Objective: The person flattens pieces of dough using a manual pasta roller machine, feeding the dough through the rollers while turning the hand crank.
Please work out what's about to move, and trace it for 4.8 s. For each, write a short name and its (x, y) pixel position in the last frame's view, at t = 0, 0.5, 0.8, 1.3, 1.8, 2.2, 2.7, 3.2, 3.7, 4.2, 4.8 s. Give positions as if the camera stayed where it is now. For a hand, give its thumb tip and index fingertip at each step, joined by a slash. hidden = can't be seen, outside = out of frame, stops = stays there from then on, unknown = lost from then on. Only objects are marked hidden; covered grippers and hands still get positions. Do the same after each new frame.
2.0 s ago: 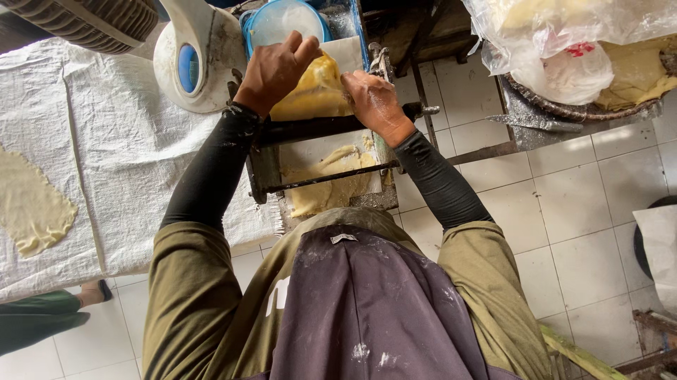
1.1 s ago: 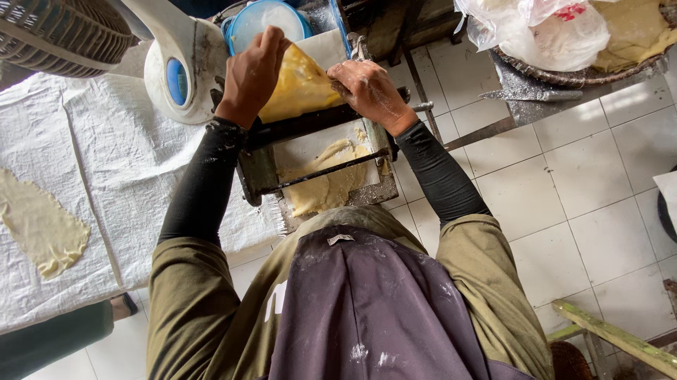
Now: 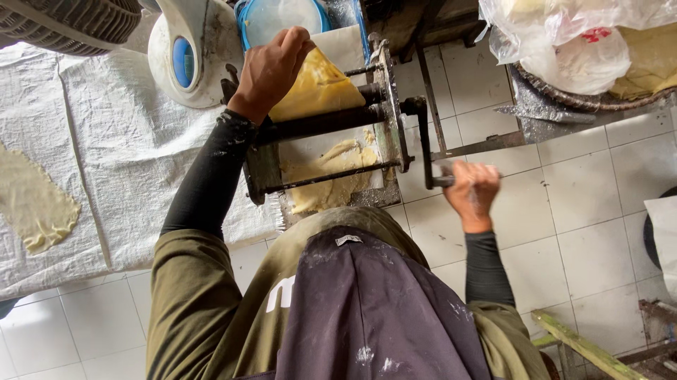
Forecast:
yellow dough sheet: (316, 90) (314, 110) (314, 110) (314, 110) (314, 110) (314, 110) (314, 110) (314, 103) (315, 113) stops
metal hand crank: (427, 158) (451, 116) (450, 113) (461, 125) (477, 124) (470, 101) (435, 54) (420, 104) (421, 127) (424, 130) (424, 161)
left hand: (312, 46)/(301, 42) (307, 70)/(297, 57) (334, 215)/(344, 223) (289, 137)/(301, 124) (285, 135)/(289, 123) (298, 137)/(302, 126) (317, 134)/(323, 124) (302, 152)/(321, 126) (311, 154)/(343, 132) (328, 151)/(339, 141) (299, 140)/(305, 132)
right hand: (447, 162)/(458, 179) (484, 108)/(482, 87) (481, 101)/(472, 82) (478, 98)/(490, 93) (482, 80)/(499, 77) (476, 54)/(496, 52) (457, 4)/(465, 8) (423, 88)/(421, 90) (425, 129)/(430, 134) (423, 124)/(432, 135) (429, 175)/(436, 177)

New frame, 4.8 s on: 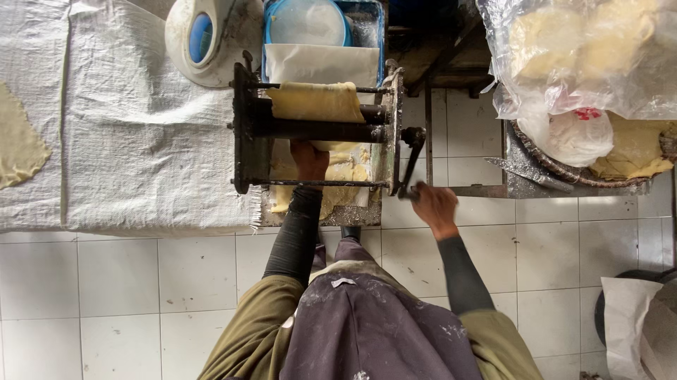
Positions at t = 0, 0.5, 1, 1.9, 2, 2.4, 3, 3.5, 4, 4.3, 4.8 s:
yellow dough sheet: (315, 106) (322, 112) (316, 140) (314, 145) (312, 149) (306, 162) (298, 174) (294, 184) (278, 213) (200, 265) (73, 213)
metal hand crank: (408, 171) (452, 92) (417, 145) (422, 127) (419, 147) (457, 79) (427, 162) (426, 65) (418, 127) stops
left hand: (295, 126)/(302, 119) (326, 168)/(305, 149) (286, 164)/(287, 159) (273, 194)/(282, 194) (271, 196)/(282, 195) (262, 207)/(271, 205) (257, 215)/(267, 215) (255, 219)/(262, 217) (239, 243)/(244, 229) (143, 300)/(149, 277) outside/(7, 231)
right hand: (410, 187)/(416, 191) (482, 51)/(494, 64) (418, 160)/(419, 160) (414, 125)/(423, 134) (421, 163)/(428, 168) (484, 45)/(505, 57) (452, 197)/(450, 193) (437, 25)/(446, 29) (415, 134)/(420, 139) (415, 131)/(421, 141) (415, 133)/(424, 144)

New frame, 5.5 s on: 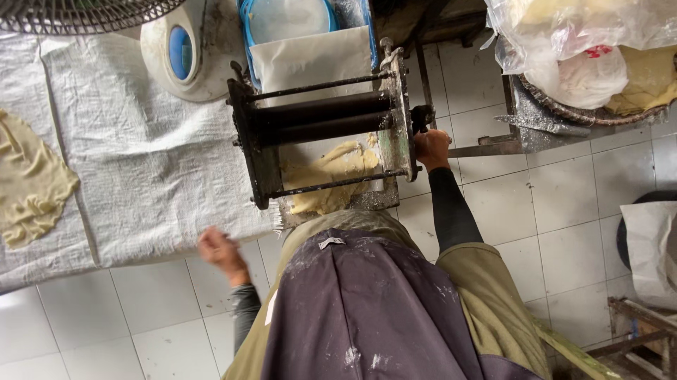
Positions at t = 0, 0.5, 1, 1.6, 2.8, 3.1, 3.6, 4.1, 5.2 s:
yellow dough sheet: (328, 179) (336, 188) (344, 189) (341, 105) (343, 120) (337, 114) (334, 122) (339, 115) (359, 131)
metal hand crank: (421, 125) (421, 131) (422, 139) (423, 141) (493, 164) (493, 164) (493, 164) (493, 164) (428, 145)
left hand: (213, 231)/(215, 232) (329, 181)/(333, 170) (321, 204)/(328, 203) (333, 79)/(321, 70) (332, 103)/(325, 94) (321, 94)/(313, 85) (314, 90)/(303, 80) (321, 102)/(313, 76) (331, 106)/(325, 98)
right hand: (420, 144)/(424, 148) (414, 136)/(420, 144) (412, 138)/(416, 142) (415, 136)/(417, 139) (348, 109)/(341, 79) (350, 94)/(350, 90) (365, 109)/(363, 107) (362, 114)/(359, 104) (415, 164)/(423, 156)

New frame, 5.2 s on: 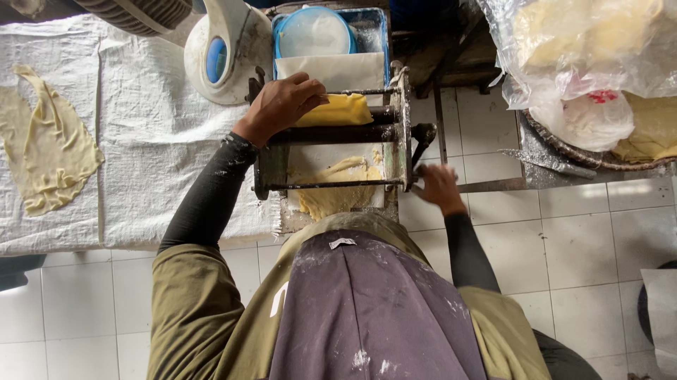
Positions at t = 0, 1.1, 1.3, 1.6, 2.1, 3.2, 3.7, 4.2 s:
yellow dough sheet: (334, 110) (339, 91) (339, 91) (339, 91) (339, 91) (336, 86) (335, 94) (336, 101)
metal hand crank: (417, 154) (479, 104) (482, 102) (476, 78) (460, 60) (449, 53) (449, 60) (434, 87)
left hand: (323, 100)/(319, 93) (352, 199)/(356, 196) (305, 139)/(328, 121) (295, 116)/(308, 100) (309, 114)/(326, 95) (329, 124)/(297, 124) (303, 142)/(295, 137) (306, 135)/(306, 125)
right hand: (411, 182)/(420, 175) (479, 84)/(504, 79) (484, 77)/(509, 73) (471, 62)/(497, 49) (464, 44)/(479, 30) (446, 29)/(463, 25) (449, 39)/(460, 34) (436, 65)/(439, 66)

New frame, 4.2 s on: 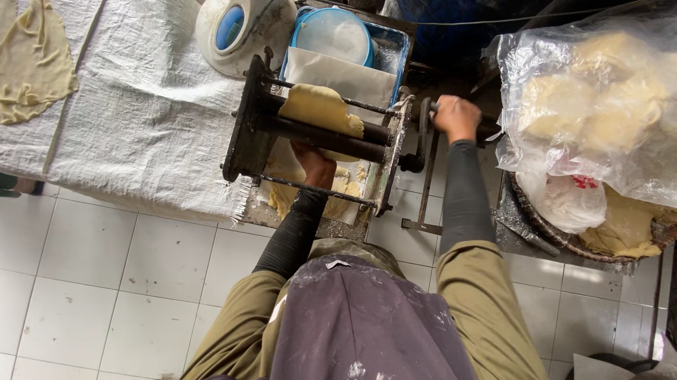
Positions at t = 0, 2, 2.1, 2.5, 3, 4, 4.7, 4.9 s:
yellow dough sheet: (320, 112) (307, 168) (307, 173) (304, 188) (279, 212) hidden (101, 74) (101, 74)
metal hand crank: (424, 129) hidden (443, 132) (428, 218) (463, 117) (428, 172) stops
left hand: (295, 132)/(299, 122) (278, 208)/(286, 208) (279, 209)/(286, 210) (272, 219)/(277, 223) (254, 227)/(258, 228) unknown

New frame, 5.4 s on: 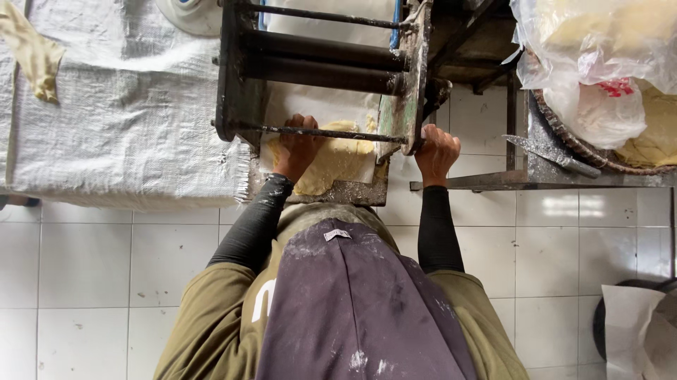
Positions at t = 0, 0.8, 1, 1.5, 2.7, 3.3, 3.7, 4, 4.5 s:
yellow dough sheet: (330, 158) (329, 161) (323, 159) (318, 158) (422, 79) outside outside outside outside
metal hand crank: (432, 106) (432, 99) (434, 96) (437, 102) (414, 92) (414, 92) (414, 92) (414, 92) hidden
left hand: (326, 130)/(310, 129) (331, 132)/(316, 126) (336, 135)/(324, 127) (351, 138)/(349, 133) (350, 90)/(349, 74) (277, 26)/outside (310, 19)/outside outside outside
right hand: (422, 125)/(427, 135) (430, 125)/(426, 129) (426, 120)/(427, 130) (420, 124)/(426, 130) (402, 154)/(403, 119) outside outside (339, 1)/outside (347, 18)/(357, 3)

